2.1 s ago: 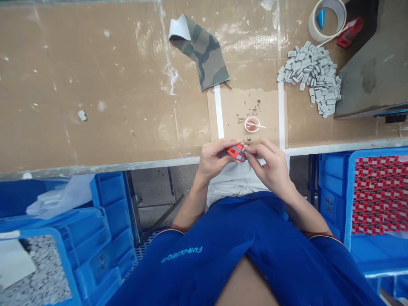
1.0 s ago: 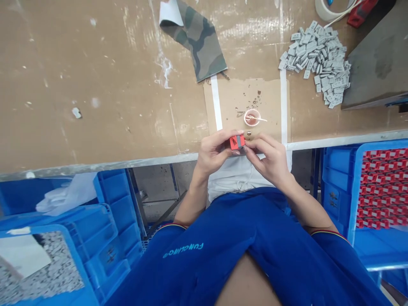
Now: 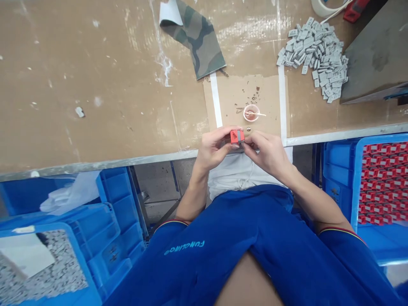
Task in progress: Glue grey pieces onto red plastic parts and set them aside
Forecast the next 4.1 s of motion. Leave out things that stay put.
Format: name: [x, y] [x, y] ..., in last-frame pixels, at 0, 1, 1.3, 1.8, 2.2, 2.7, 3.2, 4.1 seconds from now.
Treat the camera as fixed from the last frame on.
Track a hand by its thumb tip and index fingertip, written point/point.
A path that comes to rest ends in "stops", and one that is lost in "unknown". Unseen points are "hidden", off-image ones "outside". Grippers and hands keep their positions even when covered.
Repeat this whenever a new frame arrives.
red plastic part: [237, 136] [227, 132] [230, 131] [234, 133] [237, 134] [236, 135] [236, 137] [237, 141]
left hand: [241, 148]/[242, 129] [222, 140]/[227, 123] [227, 141]/[228, 121] [233, 145]/[237, 125] [239, 141]/[241, 136] [242, 141]/[241, 140] [240, 140]/[241, 135] [234, 147]/[239, 136]
right hand: [244, 143]/[246, 149] [229, 145]/[231, 126] [233, 143]/[233, 126] [242, 142]/[238, 143] [241, 144]/[240, 148] [241, 145]/[242, 150] [235, 145]/[239, 150] [240, 152]/[240, 150]

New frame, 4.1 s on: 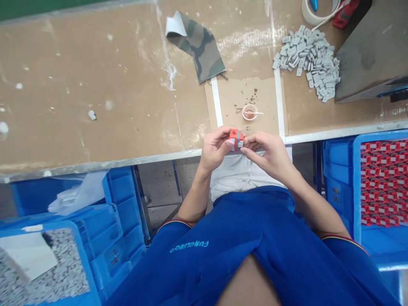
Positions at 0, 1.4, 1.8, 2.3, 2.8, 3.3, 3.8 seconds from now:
red plastic part: [236, 139] [251, 149] [246, 157] [245, 162] [245, 165] [247, 167] [258, 158]
left hand: [232, 143]/[238, 134] [249, 159]/[247, 155] [244, 166]/[243, 163] [239, 170]/[239, 169] [239, 173]/[238, 168] [239, 172]/[237, 172] [246, 162]/[246, 168]
right hand: [239, 149]/[239, 147] [244, 159]/[237, 139] [241, 165]/[232, 150] [239, 171]/[231, 154] [240, 174]/[234, 155] [241, 176]/[236, 159] [249, 167]/[250, 151]

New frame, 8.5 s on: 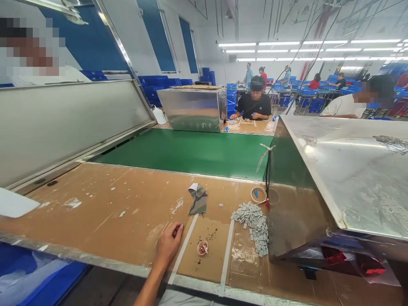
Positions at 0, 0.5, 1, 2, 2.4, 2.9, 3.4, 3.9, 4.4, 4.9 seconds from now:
red plastic part: hidden hidden outside [178, 294] [185, 276] [187, 273] [190, 272] [189, 271] [187, 269] [183, 277]
thin white glue stick: hidden hidden [208, 252] [208, 252] [209, 251] [210, 251] [195, 266] [206, 256] stops
left hand: [182, 226]/[183, 230] [182, 226]/[183, 229] [184, 226]/[185, 230] [182, 298]/[187, 284] [186, 292]/[191, 271] [188, 282]/[195, 265] [192, 279]/[196, 264] [192, 279]/[196, 264] [187, 276]/[194, 257] [183, 285]/[192, 263]

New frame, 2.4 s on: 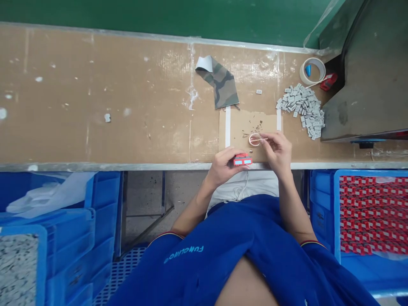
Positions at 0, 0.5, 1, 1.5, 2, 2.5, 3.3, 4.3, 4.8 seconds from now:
thin white glue stick: [260, 139] [262, 140] [253, 153] [262, 143] stops
left hand: [252, 171]/[246, 157] [248, 164]/[245, 152] [248, 161]/[246, 151] [248, 162]/[246, 151] [242, 160]/[242, 146] [245, 167]/[249, 151] [251, 170]/[253, 154] [251, 169]/[255, 156] [250, 170]/[254, 160]
right hand: [260, 139]/[258, 136] [269, 135]/[268, 139] [257, 153]/[257, 155] [269, 143]/[267, 147] [296, 116]/[294, 117] [294, 112]/[293, 117] [256, 162]/[255, 167] [256, 162]/[255, 168] [256, 166]/[255, 174]

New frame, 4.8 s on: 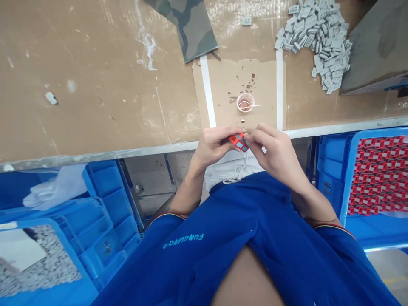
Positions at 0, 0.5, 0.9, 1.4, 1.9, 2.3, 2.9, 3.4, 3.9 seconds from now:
red plastic part: [238, 142] [240, 134] [237, 137] [238, 136] [234, 135] [232, 135] [259, 147] [295, 173] [310, 210]
small grey piece: [246, 137] [247, 141] [242, 143] [242, 144] [238, 141] [237, 142] hidden hidden hidden
left hand: [242, 145]/[247, 133] [246, 155]/[245, 125] [243, 148]/[246, 129] [242, 150]/[245, 130] [239, 150]/[242, 129] [235, 150]/[237, 127] [254, 158]/[256, 134] [279, 178]/[288, 175] [291, 210]/[298, 207]
right hand: [248, 141]/[249, 150] [250, 138]/[245, 139] [244, 140]/[244, 146] [246, 143]/[244, 146] [242, 142]/[243, 148] [241, 147]/[238, 145] [253, 157]/[257, 132] [276, 180]/[295, 151] [291, 214]/[316, 193]

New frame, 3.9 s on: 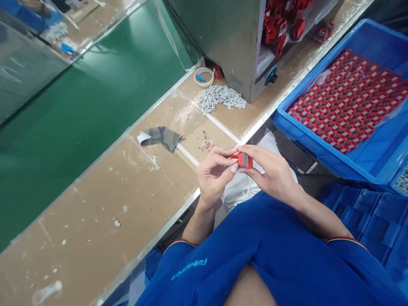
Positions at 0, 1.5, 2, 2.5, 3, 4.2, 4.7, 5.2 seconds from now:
red plastic part: [243, 160] [252, 102] [278, 105] [316, 63] [330, 25] [334, 19] stops
heap of red plastic parts: [285, 21] [285, 21] [285, 21] [285, 21] [285, 21] [266, 32] hidden hidden
left hand: [238, 167]/[235, 163] [249, 110]/[245, 107] [273, 108]/[273, 106] [280, 94]/[279, 94] [259, 110]/[252, 119] [247, 121]/[245, 130] stops
right hand: [238, 169]/[233, 152] [247, 110]/[240, 103] [273, 113]/[267, 98] [308, 64]/[307, 65] [324, 26]/[327, 23] outside unknown

